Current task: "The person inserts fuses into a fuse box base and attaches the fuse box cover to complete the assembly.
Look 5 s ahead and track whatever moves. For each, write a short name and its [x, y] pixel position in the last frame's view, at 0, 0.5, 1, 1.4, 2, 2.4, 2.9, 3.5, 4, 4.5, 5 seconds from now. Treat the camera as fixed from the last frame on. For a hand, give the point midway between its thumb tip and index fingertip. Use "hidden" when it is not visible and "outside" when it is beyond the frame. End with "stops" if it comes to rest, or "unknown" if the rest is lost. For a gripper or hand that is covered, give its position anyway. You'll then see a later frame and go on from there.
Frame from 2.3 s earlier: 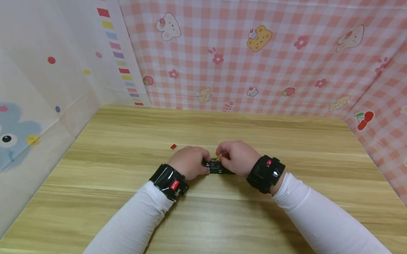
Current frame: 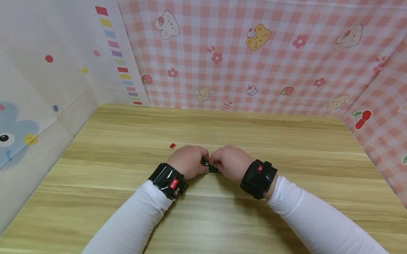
right hand: [211, 164] [212, 164] [211, 164] [211, 164] [212, 164] [212, 164] [215, 164] [226, 159] [226, 162] stops

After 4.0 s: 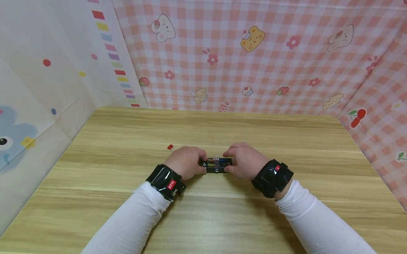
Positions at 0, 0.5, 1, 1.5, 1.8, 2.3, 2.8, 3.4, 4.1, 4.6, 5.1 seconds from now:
red blade fuse: [170, 147] [170, 147] [170, 147] [170, 147] [170, 147] [170, 147] hidden hidden [171, 145] [187, 146] [215, 158]
left hand: [206, 166] [205, 166] [205, 166] [205, 166] [205, 166] [205, 166] [188, 149] [170, 145] [171, 145] [186, 146] [213, 157]

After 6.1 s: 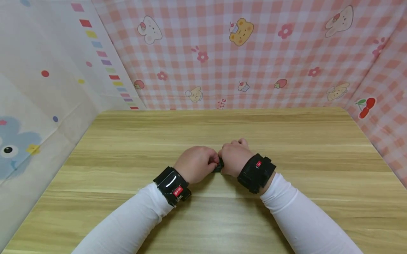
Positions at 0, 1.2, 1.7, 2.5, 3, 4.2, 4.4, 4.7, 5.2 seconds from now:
left hand: [216, 163] [215, 164] [214, 164] [214, 165] [215, 166] [204, 158] [201, 161] stops

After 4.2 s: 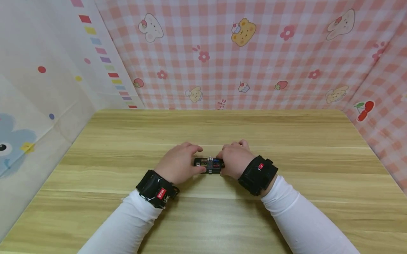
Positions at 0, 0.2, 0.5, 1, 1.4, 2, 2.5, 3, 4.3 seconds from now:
right hand: [217, 166] [216, 166] [216, 166] [216, 166] [218, 159] [237, 165] [232, 170] [229, 171] [233, 169]

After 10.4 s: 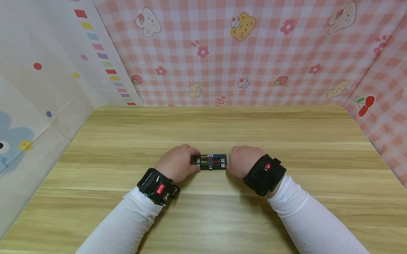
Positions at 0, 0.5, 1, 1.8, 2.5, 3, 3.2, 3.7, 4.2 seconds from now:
right hand: [231, 167] [231, 167] [232, 167] [231, 167] [231, 167] [231, 166] [231, 166] [231, 167] [232, 157]

